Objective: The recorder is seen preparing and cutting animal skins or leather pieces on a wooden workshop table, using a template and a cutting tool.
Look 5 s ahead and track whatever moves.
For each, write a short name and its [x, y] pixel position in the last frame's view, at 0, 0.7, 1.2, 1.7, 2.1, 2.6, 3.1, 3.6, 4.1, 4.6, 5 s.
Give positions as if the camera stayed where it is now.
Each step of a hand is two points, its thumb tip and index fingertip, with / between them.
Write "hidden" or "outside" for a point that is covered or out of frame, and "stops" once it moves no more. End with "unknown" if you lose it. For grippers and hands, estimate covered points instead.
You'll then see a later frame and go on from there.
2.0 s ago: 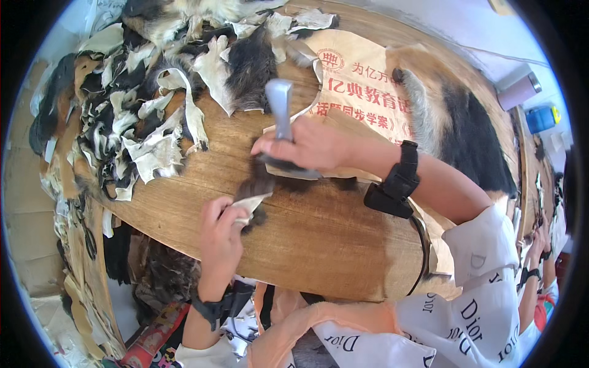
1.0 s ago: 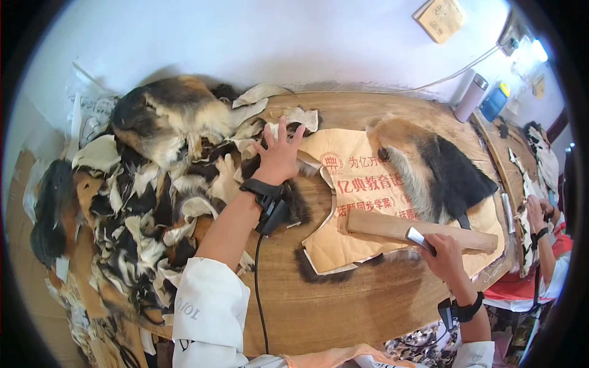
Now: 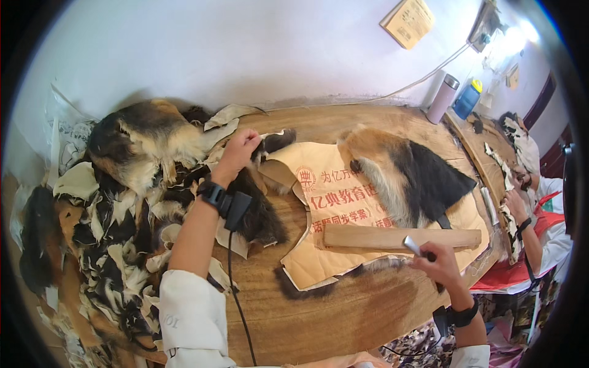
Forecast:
silver half-moon knife: [421, 253] [381, 236] [284, 283] [296, 291] [266, 273] [323, 234] [403, 244] [408, 246] [433, 219] [410, 247] [476, 225]
long wooden stick: [403, 238] [403, 238] [403, 238] [403, 238] [403, 238] [403, 238] [403, 238] [403, 238] [403, 238] [435, 243] [498, 200]
ragged cream hide scrap: [274, 142] [280, 265] [272, 274] [280, 271] [277, 264] [282, 289] [277, 219] [234, 165] hidden hidden hidden
dark fur scrap with cream flap: [256, 216] [256, 216] [256, 216] [256, 216] [256, 216] [256, 216] [256, 216] [215, 208] [150, 226] hidden hidden
left hand: [258, 140]/[258, 141] [264, 297]/[265, 294] [272, 323]/[268, 318] [267, 315]/[268, 314] [247, 325]/[250, 323] [250, 315]/[238, 299] [281, 230]/[269, 197] [259, 194]/[247, 177] [160, 239]/[152, 212] [243, 186]/[243, 178] [351, 203]/[349, 199]
right hand: [417, 261]/[422, 255] [384, 229]/[362, 240] [275, 307]/[272, 299] [278, 308]/[273, 305] [258, 296]/[255, 291] [319, 261]/[319, 252] [399, 255]/[408, 255] [402, 258]/[406, 250] [434, 231]/[438, 228] [426, 257]/[424, 238] [483, 227]/[487, 219]

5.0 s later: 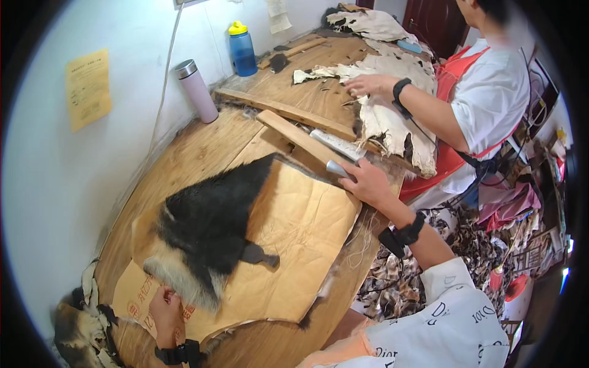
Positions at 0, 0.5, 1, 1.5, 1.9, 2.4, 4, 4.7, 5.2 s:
silver half-moon knife: [341, 172] [328, 175] [266, 159] [251, 139] [250, 142] [255, 145] stops
long wooden stick: [318, 150] [320, 161] [292, 153] [303, 155] stops
dark axe-shaped iron weight: [256, 255] [256, 255] [256, 255] [256, 255] [256, 255] [256, 255] [207, 265] [210, 257] [217, 167]
left hand: [174, 296]/[172, 293] [146, 318]/[140, 315] [159, 333]/[145, 325] [139, 347]/[137, 334] [157, 340]/[136, 328] [173, 331]/[155, 319] [124, 276]/[117, 272] [196, 348]/[188, 328] [183, 366]/[178, 342]
right hand: [344, 179]/[342, 164] [327, 181]/[326, 173] [261, 163]/[263, 159] [241, 143]/[244, 137] [236, 150]/[229, 139] [233, 231]/[210, 234] [242, 280]/[225, 249] [240, 277]/[225, 246] [232, 177]/[238, 171]

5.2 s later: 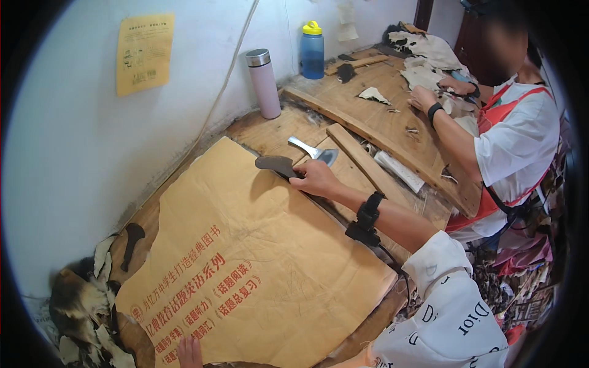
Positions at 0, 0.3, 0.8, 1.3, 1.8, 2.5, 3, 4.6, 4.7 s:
printed paper template: [248, 258] [248, 258] [248, 258] [248, 258] [248, 258] [214, 227] [205, 227] [100, 325] [97, 323]
dark axe-shaped iron weight: [283, 168] [298, 153] [291, 141] [283, 148] stops
left hand: [194, 362]/[197, 340] [194, 365]/[195, 341] [209, 365]/[200, 343] outside/[201, 346] [207, 361]/[198, 344] [126, 273]/[127, 272] [213, 276]/[189, 246] [95, 358]/[86, 350] [95, 359]/[86, 350]
right hand: [292, 181]/[298, 176] [306, 168]/[310, 159] [296, 156]/[304, 148] [281, 222]/[265, 218] [290, 215]/[272, 209] [293, 168]/[281, 187] [283, 168]/[278, 167] [187, 310]/[196, 314] [188, 310]/[197, 314]

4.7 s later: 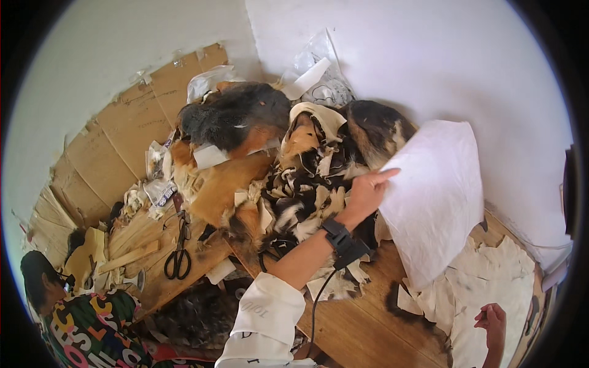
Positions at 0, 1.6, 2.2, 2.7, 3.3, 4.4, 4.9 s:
printed paper template: [433, 198] [400, 207] [400, 207] [400, 207] [400, 207] [376, 194] [388, 205]
large black and tan fur panel: [479, 294] [479, 294] [479, 294] [479, 294] [479, 294] [479, 294] [489, 325]
brown and black pelt with cream edges: [379, 132] [379, 132] [379, 132] [379, 132] [360, 118] [408, 145] [408, 145]
dark grey fur piece: [221, 118] [230, 105] [220, 124] [239, 120] stops
left hand: [385, 185]/[395, 174] [257, 131]/[261, 120] [238, 157]/[239, 149] [356, 122]/[356, 110] [317, 103]/[320, 102] [371, 231]/[371, 213] [397, 305]/[423, 291]
right hand: [491, 305]/[484, 310] [476, 314]/[473, 315] [472, 315]/[469, 318] [471, 318]/[466, 320] [469, 322]/[464, 322] unknown

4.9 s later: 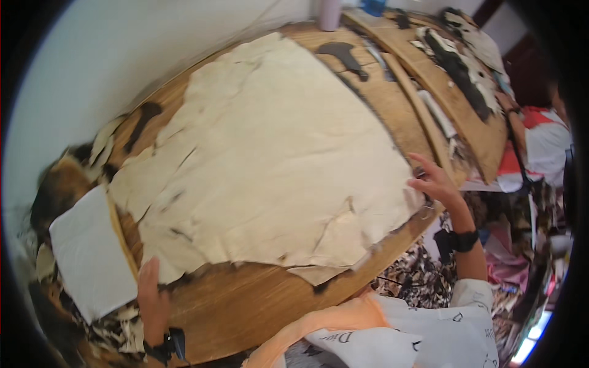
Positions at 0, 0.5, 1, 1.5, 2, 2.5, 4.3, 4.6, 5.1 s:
printed paper template: [94, 253] [94, 253] [94, 253] [94, 253] [94, 253] [94, 253] hidden [20, 251] [20, 251]
large black and tan fur panel: [271, 161] [253, 147] [231, 117] [231, 111] [219, 119] [226, 110] [263, 83] stops
left hand: [163, 294]/[157, 262] [124, 250]/[127, 237] [124, 184]/[123, 173] [148, 185]/[147, 170] [128, 212]/[131, 212] [122, 168]/[122, 166] unknown
right hand: [412, 182]/[413, 157] [407, 54]/[390, 59] [298, 43]/[294, 39] [285, 117]/[270, 104] [301, 132]/[281, 112] [299, 134]/[282, 111] [344, 112]/[337, 98] [342, 117]/[339, 102] [325, 124]/[322, 108]

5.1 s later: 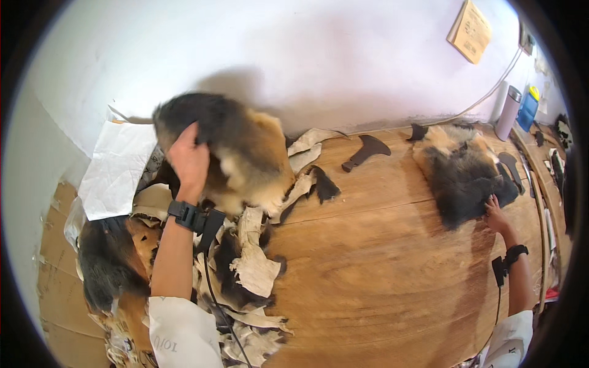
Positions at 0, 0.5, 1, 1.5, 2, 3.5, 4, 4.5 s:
brown and black pelt with cream edges: [230, 152] [387, 215] [414, 220] [390, 247] [393, 242] [402, 227] [400, 213] [375, 206]
left hand: [202, 137]/[201, 122] [378, 267]/[382, 261] [401, 233]/[409, 229] [420, 346]/[429, 332] [408, 353]/[391, 336] [322, 176]/[332, 161] [420, 259]/[430, 227] [311, 208]/[321, 186]
right hand: [485, 220]/[484, 206] [476, 217]/[476, 202] [471, 217]/[471, 203] [483, 193]/[479, 188] [408, 223]/[403, 215] [475, 200]/[475, 193] [472, 198]/[478, 192] [468, 193]/[467, 183]

